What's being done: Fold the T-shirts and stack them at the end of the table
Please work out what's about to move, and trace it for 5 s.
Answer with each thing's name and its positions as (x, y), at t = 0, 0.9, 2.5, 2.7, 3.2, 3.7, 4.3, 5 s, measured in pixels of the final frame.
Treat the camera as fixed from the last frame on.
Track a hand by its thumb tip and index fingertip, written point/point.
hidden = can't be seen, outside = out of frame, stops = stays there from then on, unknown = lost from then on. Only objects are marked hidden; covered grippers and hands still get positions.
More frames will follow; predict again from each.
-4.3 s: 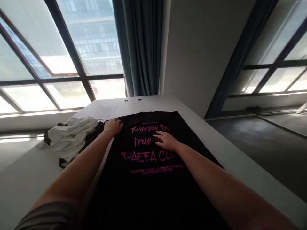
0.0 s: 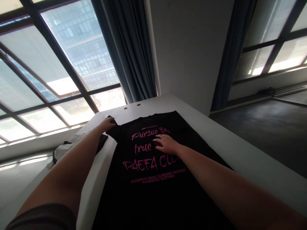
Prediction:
black T-shirt with pink lettering: (154, 165) (156, 165) hidden (159, 164) (159, 164) (161, 164) stops
left hand: (114, 124)/(114, 119) (140, 133)/(136, 128) unknown

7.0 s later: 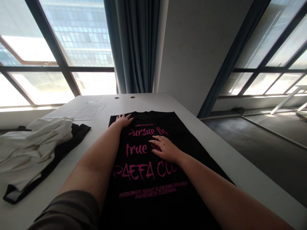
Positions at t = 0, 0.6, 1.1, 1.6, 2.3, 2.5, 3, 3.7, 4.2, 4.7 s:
left hand: (134, 118)/(130, 114) (137, 119)/(137, 116) (133, 117)/(127, 114) (131, 117)/(125, 114) (132, 118)/(125, 115) (132, 117)/(127, 115) (123, 117)/(118, 114) (124, 118)/(120, 115) (130, 117)/(125, 114) (137, 118)/(133, 115)

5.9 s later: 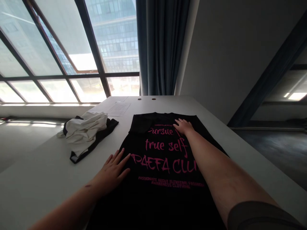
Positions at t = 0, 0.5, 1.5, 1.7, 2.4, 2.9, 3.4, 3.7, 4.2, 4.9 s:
black T-shirt with pink lettering: (166, 167) (166, 167) (164, 163) (163, 163) (174, 166) (185, 168) (184, 169) (183, 169) (181, 167) (181, 167)
left hand: (128, 168)/(130, 154) (120, 159)/(118, 151) (98, 213)/(98, 209) (97, 212)/(98, 209) outside outside/(187, 214) outside outside/(189, 229) (160, 188)/(157, 165) (159, 187)/(156, 165)
right hand: (173, 124)/(175, 120) (175, 124)/(175, 121) (125, 128)/(128, 122) (129, 127)/(129, 121) (151, 113)/(151, 114) (162, 126)/(163, 120) (164, 125)/(164, 123) (162, 126)/(162, 120) (150, 124)/(151, 119) (172, 119)/(173, 116)

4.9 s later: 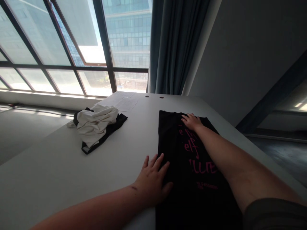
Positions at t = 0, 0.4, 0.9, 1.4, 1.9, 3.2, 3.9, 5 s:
black T-shirt with pink lettering: (192, 166) (192, 166) (201, 179) (202, 181) (216, 194) (213, 189) (200, 181) (205, 189)
left hand: (173, 185)/(169, 162) (167, 168)/(163, 154) (165, 154)/(165, 150) (167, 167)/(168, 162) (218, 212)/(220, 207) outside outside outside
right hand: (182, 119)/(183, 116) (229, 141)/(222, 136) (224, 143)/(218, 138) (225, 146)/(220, 141) (252, 165)/(238, 155) (222, 125)/(213, 126) (180, 125)/(179, 119) (225, 168)/(210, 164)

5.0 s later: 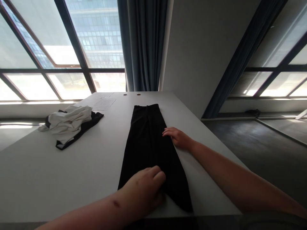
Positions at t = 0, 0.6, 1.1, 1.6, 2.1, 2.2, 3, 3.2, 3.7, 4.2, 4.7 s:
black T-shirt with pink lettering: (150, 150) (154, 145) (153, 151) (152, 151) (152, 145) (152, 141) (148, 137) (148, 138) (149, 138) (146, 146) (146, 147)
left hand: (157, 191)/(160, 187) (152, 179)/(161, 153) (114, 205)/(131, 200) (112, 208)/(137, 197) (127, 163)/(131, 161) (132, 150)/(132, 149) (129, 140)/(124, 141) (128, 140)/(124, 142) (130, 157)/(127, 151) (118, 174)/(118, 166) (127, 140)/(126, 139)
right hand: (171, 137)/(161, 137) (174, 167)/(161, 164) (183, 197)/(158, 190) (183, 188)/(169, 191) (178, 164)/(173, 168) (172, 147)/(169, 150) (168, 137)/(169, 134) (167, 132)/(168, 133) (171, 152)/(173, 149) (174, 174)/(175, 166) (165, 140)/(166, 141)

